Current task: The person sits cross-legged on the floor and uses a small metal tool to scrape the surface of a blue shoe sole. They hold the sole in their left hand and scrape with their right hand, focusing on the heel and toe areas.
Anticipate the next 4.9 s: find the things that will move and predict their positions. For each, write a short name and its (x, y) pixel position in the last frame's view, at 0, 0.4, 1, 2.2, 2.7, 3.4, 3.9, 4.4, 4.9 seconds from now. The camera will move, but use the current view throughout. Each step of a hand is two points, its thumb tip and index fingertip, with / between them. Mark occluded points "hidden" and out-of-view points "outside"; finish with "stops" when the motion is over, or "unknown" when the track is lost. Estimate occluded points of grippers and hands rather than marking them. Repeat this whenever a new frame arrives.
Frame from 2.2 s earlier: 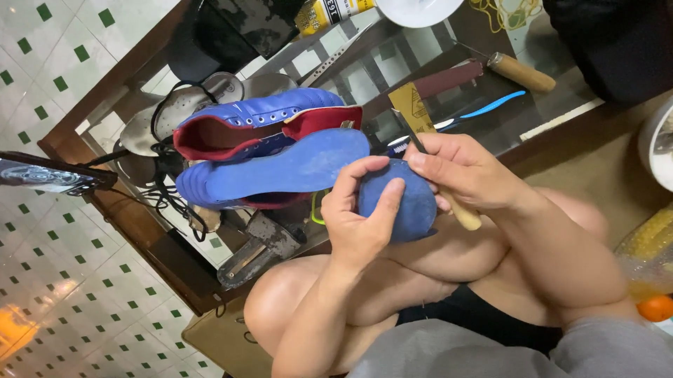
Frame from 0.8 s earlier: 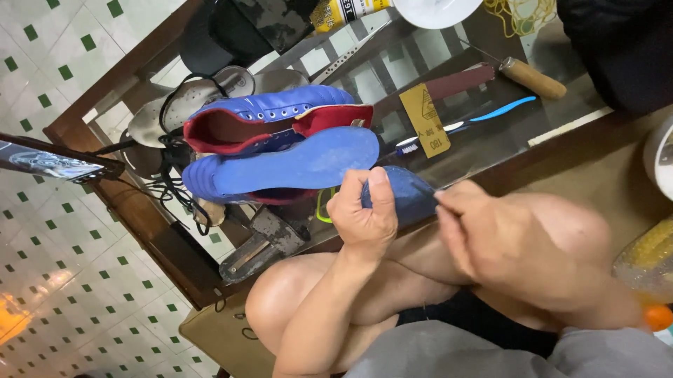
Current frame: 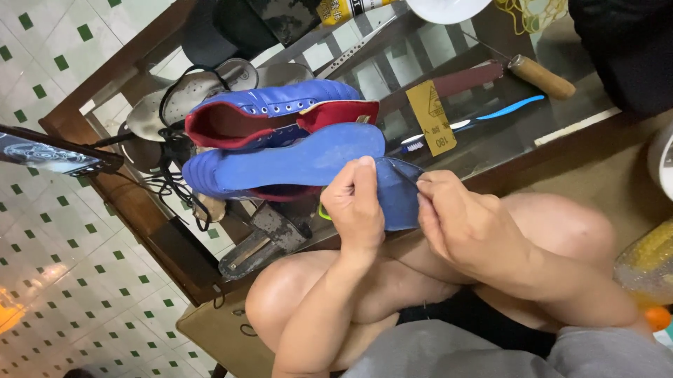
left hand: (367, 165)/(370, 193) (371, 167)/(374, 194) (368, 159)/(380, 196) stops
right hand: (427, 202)/(422, 181) (428, 204)/(423, 180) (415, 193)/(419, 181) (413, 197)/(413, 188) (411, 198)/(410, 189) (412, 194)/(413, 189) (410, 198)/(411, 192) (416, 195)/(418, 187) (409, 199)/(411, 193)

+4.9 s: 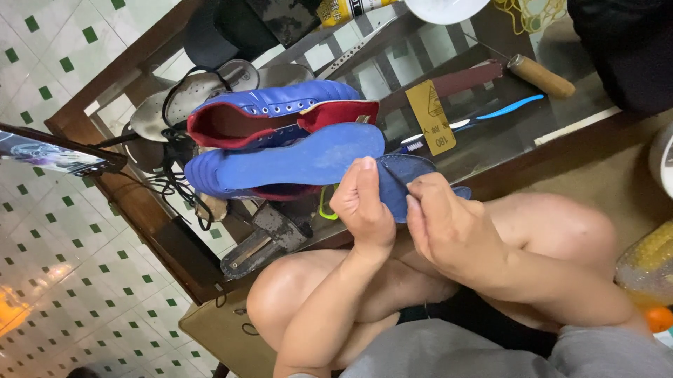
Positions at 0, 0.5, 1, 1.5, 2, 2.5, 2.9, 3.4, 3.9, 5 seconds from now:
blue rubber shoe sole: (397, 192) (399, 191) (402, 190) (409, 198) (412, 195) (398, 192) (401, 192) (403, 192) (414, 210) (409, 208)
metal scraping tool with wooden handle: (406, 190) (415, 186) (419, 184) (452, 161) (457, 161) (439, 157) (432, 156) (467, 190) (490, 235) (460, 155)
left hand: (365, 158)/(381, 196) (365, 161)/(380, 199) (360, 164)/(377, 200) (397, 152)/(400, 186) (429, 167)/(409, 185) (389, 163)/(391, 169) (398, 155)/(392, 180) (418, 189)/(408, 186) (426, 195)/(408, 205) (403, 157)/(392, 179)
right hand: (408, 198)/(410, 192) (415, 192)/(417, 184) (419, 188)/(421, 179) (426, 171)/(421, 174) (438, 157)/(428, 176) (451, 166)/(434, 128) (436, 165)/(433, 163) (440, 190)/(429, 182) (443, 218)/(454, 214) (447, 153)/(433, 148)

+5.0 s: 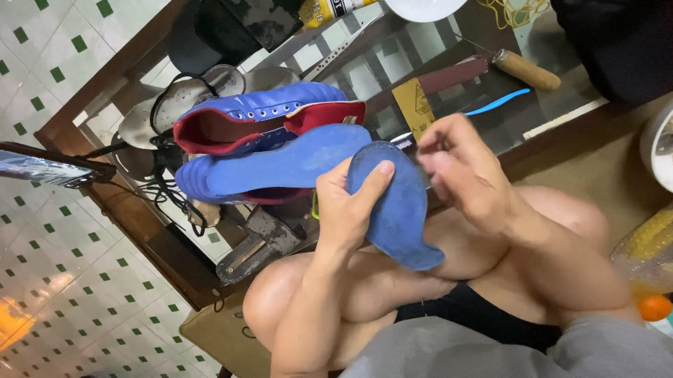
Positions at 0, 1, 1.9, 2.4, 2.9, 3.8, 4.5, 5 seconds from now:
metal scraping tool with wooden handle: (447, 152) (414, 174) (420, 171) (419, 172) (419, 174) (415, 170) (419, 171) (415, 175)
left hand: (390, 157)/(380, 179) (381, 175)/(381, 174) stops
right hand: (434, 151)/(420, 146) (430, 192)/(418, 169) (436, 184)/(426, 171) (435, 184)/(427, 172) (435, 189)/(422, 176) (431, 183)/(421, 166) (434, 182)/(424, 168) (431, 187)/(418, 173)

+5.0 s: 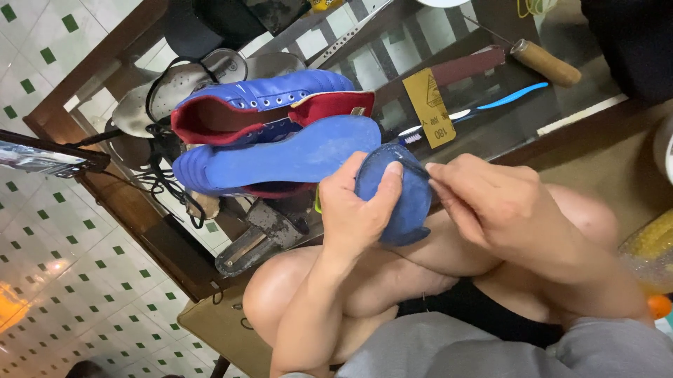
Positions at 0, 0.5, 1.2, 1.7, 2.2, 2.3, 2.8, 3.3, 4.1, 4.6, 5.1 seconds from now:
blue rubber shoe sole: (404, 200) (406, 199) (402, 199) (403, 201) (400, 203) (402, 204) (400, 203) (399, 206) (398, 212) (397, 217) (397, 218)
metal scraping tool with wooden handle: (426, 173) (425, 172) (428, 171) (431, 169) (433, 169) (428, 167) (432, 170) (428, 166) (438, 159) (437, 157) (445, 152)
left hand: (393, 171)/(389, 168) (395, 173)/(392, 168) (391, 170)/(391, 163) (394, 173)/(390, 167) (391, 172)/(390, 165) (392, 172)/(394, 164) (392, 170)/(391, 165) (394, 172)/(393, 167) (393, 176)/(394, 172) (395, 180)/(395, 183) (398, 188)/(396, 184)
right hand: (442, 187)/(430, 172) (439, 183)/(430, 168) (444, 184)/(435, 169) (447, 183)/(436, 166) (447, 182)/(436, 164) (442, 180)/(434, 166) (449, 184)/(437, 165) (442, 181)/(433, 163) (458, 168)/(445, 156) (473, 159)/(446, 150) (466, 158)/(449, 148)

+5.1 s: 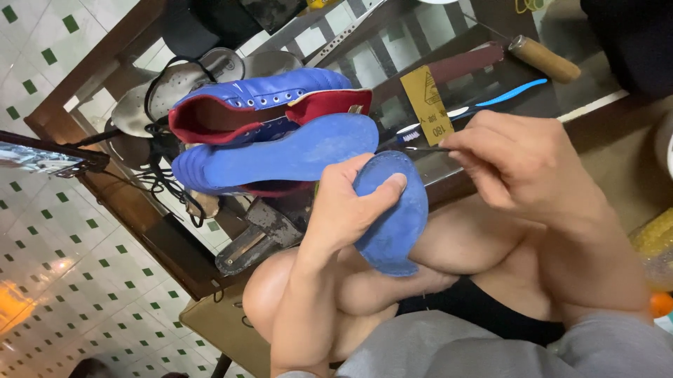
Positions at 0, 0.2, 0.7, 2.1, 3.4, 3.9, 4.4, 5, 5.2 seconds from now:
blue rubber shoe sole: (395, 215) (398, 215) (405, 212) (404, 205) (403, 183) (412, 178) (406, 168) (403, 165) (400, 163)
metal scraping tool with wooden handle: (443, 149) (453, 180) (448, 163) (467, 141) (464, 118) (461, 137) (442, 139) (426, 133) (444, 141)
left hand: (396, 185)/(394, 182) (400, 184)/(395, 184) (408, 180)/(398, 189) (405, 164)/(395, 177) (403, 137)/(400, 148) (410, 145)/(411, 145) (408, 132)/(406, 133) (397, 126)/(397, 124) (391, 123)/(392, 125)
right hand: (464, 155)/(446, 144) (434, 167)/(425, 156) (422, 161)/(424, 178) (440, 121)/(434, 147) (434, 104)/(447, 130) (470, 135)/(468, 137) (453, 140)/(442, 137) (447, 143)/(425, 124) (455, 151)/(454, 141)

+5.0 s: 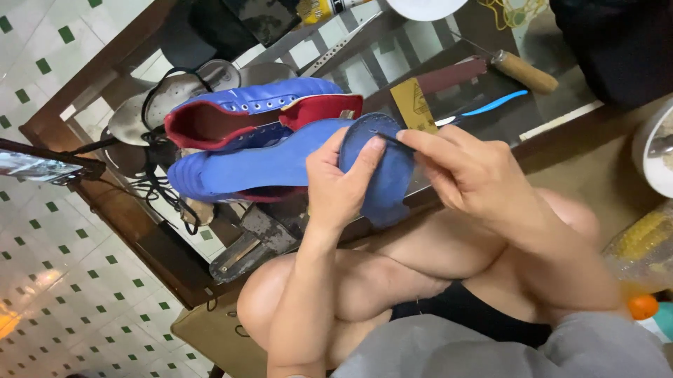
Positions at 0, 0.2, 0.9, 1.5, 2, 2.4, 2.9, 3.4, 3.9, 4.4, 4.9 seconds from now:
blue rubber shoe sole: (385, 175) (381, 173) (383, 183) (385, 184) (389, 187) (384, 185) (387, 185) (385, 187) (384, 192) (382, 193) (385, 198)
metal scraping tool with wooden handle: (405, 145) (422, 152) (425, 148) (429, 147) (424, 144) (429, 143) (428, 142) (433, 141) (435, 141) (440, 140) (431, 140)
left hand: (378, 138)/(378, 137) (372, 136)/(374, 137) (372, 149)/(373, 138) (374, 149)/(376, 139) (377, 151)/(380, 141) (374, 149)/(376, 136) (379, 150)/(380, 142) (376, 150)/(378, 139) (378, 154)/(382, 144) (381, 156)/(383, 145) (385, 161)/(389, 153)
right hand: (424, 153)/(403, 137) (433, 162)/(432, 152) (439, 161)/(432, 145) (443, 160)/(439, 147) (440, 158)/(432, 138) (442, 156)/(436, 138) (441, 157)/(435, 138) (448, 153)/(441, 136) (449, 148)/(443, 139) (456, 146)/(452, 140) (448, 148)/(440, 138)

